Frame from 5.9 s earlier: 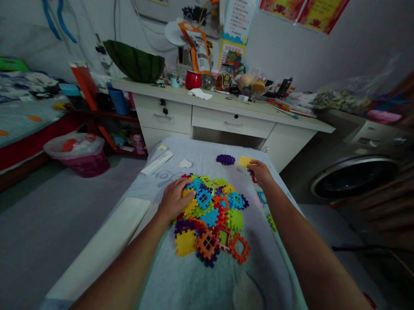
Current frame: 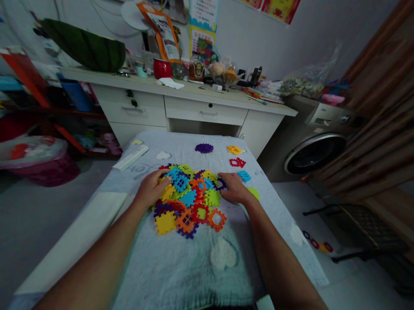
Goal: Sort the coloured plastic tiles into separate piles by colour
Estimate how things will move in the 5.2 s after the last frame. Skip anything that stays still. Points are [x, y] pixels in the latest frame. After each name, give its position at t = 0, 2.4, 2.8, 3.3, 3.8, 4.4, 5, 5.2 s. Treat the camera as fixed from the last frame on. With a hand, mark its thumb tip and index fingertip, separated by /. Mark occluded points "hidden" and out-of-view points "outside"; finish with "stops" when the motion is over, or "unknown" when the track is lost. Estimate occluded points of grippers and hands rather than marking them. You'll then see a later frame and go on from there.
purple frame tile: [220, 183] hidden [205, 148] stops
lime green square tile: [213, 198] [213, 198] [213, 198] [213, 196] [253, 182] [259, 189] [261, 192] [261, 192]

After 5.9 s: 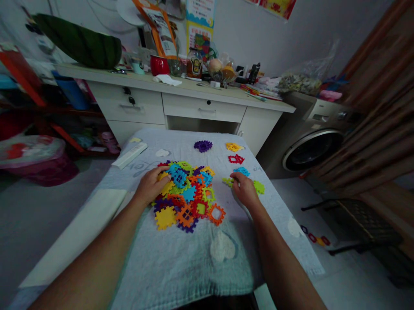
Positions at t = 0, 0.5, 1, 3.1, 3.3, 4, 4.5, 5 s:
lime green triangular tile: [228, 182] [234, 189] [236, 187] [239, 190] stops
orange frame tile: [216, 214] [216, 214] [216, 214] [256, 209] stops
right hand: [235, 182]/[229, 178] [241, 187]/[235, 186] [239, 188]/[235, 184] [255, 208]/[257, 200] [250, 212]/[253, 204] [253, 209]/[254, 202] [211, 184]/[208, 174] [208, 184]/[209, 176]

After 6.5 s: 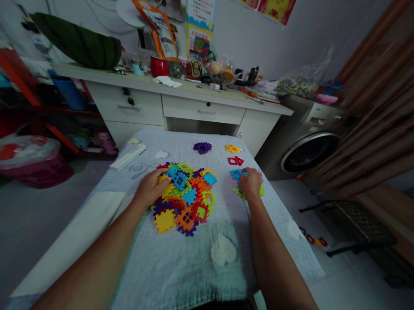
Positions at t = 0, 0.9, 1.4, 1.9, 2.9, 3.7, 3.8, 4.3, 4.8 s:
right hand: [244, 175]/[242, 172] [231, 155]/[233, 155] unknown

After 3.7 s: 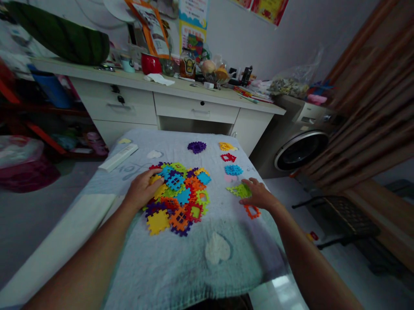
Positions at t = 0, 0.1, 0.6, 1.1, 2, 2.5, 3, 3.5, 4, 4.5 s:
blue square tile: [204, 177] [204, 177] [204, 177] [204, 177] [209, 176] [245, 164] [241, 168] stops
right hand: [242, 202]/[243, 181] [242, 201]/[242, 182] [241, 193]/[240, 179] [248, 192]/[246, 180] [211, 180]/[209, 179] [246, 166]/[247, 162] [239, 170]/[240, 163] [204, 183]/[202, 176] [212, 176]/[210, 173] [214, 177]/[211, 172]

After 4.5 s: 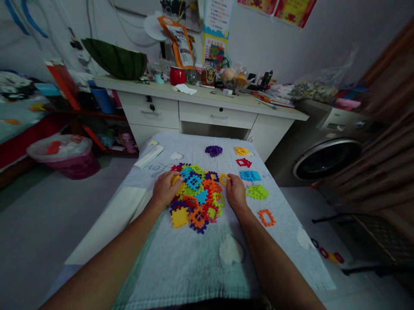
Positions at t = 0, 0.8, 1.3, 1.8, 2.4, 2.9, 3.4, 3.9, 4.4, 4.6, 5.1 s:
yellow window tile: [224, 180] [237, 155] hidden hidden [239, 150] stops
purple frame tile: [212, 177] [212, 177] [212, 177] [212, 177] [212, 176] [214, 175] [220, 167] [220, 172] [221, 168] [217, 160] [206, 153]
right hand: [230, 181]/[227, 176] [241, 159]/[241, 158] unknown

